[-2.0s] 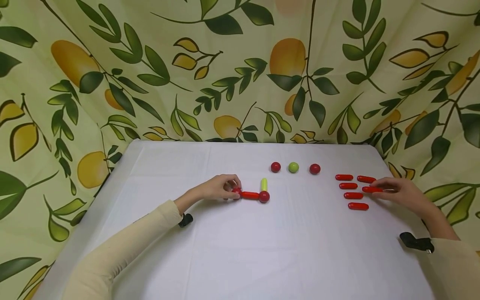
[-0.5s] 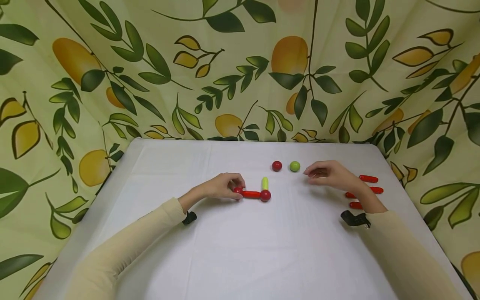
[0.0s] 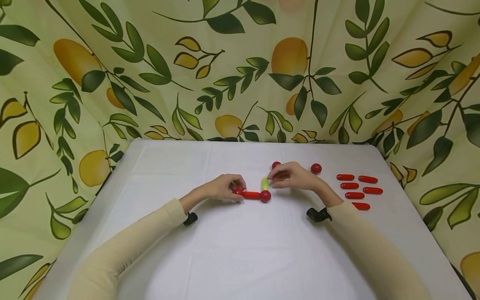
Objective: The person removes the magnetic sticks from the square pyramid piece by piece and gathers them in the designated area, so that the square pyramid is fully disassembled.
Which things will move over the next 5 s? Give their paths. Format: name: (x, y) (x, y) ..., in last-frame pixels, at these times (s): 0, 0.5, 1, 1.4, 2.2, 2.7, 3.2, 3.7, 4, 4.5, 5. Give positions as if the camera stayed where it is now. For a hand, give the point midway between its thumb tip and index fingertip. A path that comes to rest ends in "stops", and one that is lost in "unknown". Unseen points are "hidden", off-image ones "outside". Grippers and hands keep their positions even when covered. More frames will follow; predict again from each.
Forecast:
yellow-green magnetic stick: (265, 183) (265, 185) (266, 185) (265, 185) (266, 186) (269, 188) (286, 186) (347, 188) (381, 198) stops
red magnetic ball: (265, 197) (265, 197) (266, 196) (264, 197) (261, 198) (257, 196) stops
red magnetic stick: (252, 195) (253, 196) (254, 194) (252, 194) (250, 196) (247, 195) (244, 193) stops
left hand: (245, 196) (256, 196) (267, 197) (265, 197) (263, 199) (260, 198) (256, 196) (252, 196) (250, 196) stops
right hand: (275, 184) (269, 186) (267, 188) (266, 189) (266, 191) (269, 193) (287, 189) (348, 192) (382, 201) stops

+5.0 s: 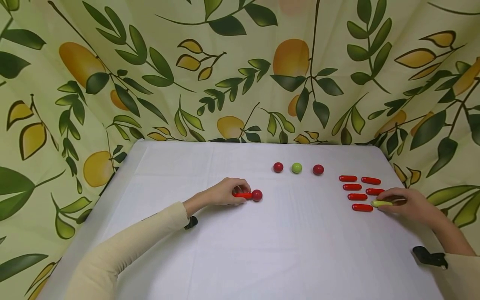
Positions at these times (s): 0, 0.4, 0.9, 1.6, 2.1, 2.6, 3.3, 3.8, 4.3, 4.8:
red magnetic ball: (257, 195) (257, 195) (257, 195) (257, 195) (257, 195) (257, 195) (261, 196) (276, 189) (282, 185) (282, 182)
right hand: (384, 206) (387, 204) (358, 187) (288, 186) (271, 192) (261, 197) (263, 199) (278, 192) (285, 188) (284, 184)

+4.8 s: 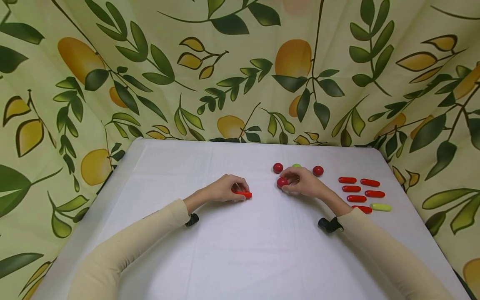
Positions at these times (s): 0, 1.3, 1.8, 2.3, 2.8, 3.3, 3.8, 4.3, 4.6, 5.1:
red magnetic stick: (244, 194) (244, 196) (244, 198) (270, 198) (300, 196) (362, 200) (394, 200) stops
left hand: (248, 198) (238, 199) stops
right hand: (284, 185) (277, 183) (247, 201) (274, 202) (304, 198) (367, 203) (399, 203) stops

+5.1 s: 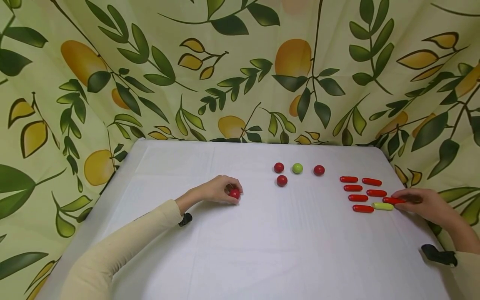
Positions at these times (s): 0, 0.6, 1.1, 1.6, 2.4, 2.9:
red magnetic ball: (235, 193) (235, 194) (237, 193) (258, 192) (302, 186) (303, 185)
left hand: (242, 200) (242, 199) (243, 196) (264, 194) (309, 189) (310, 187)
right hand: (401, 204) (399, 194) (395, 197) (399, 203) stops

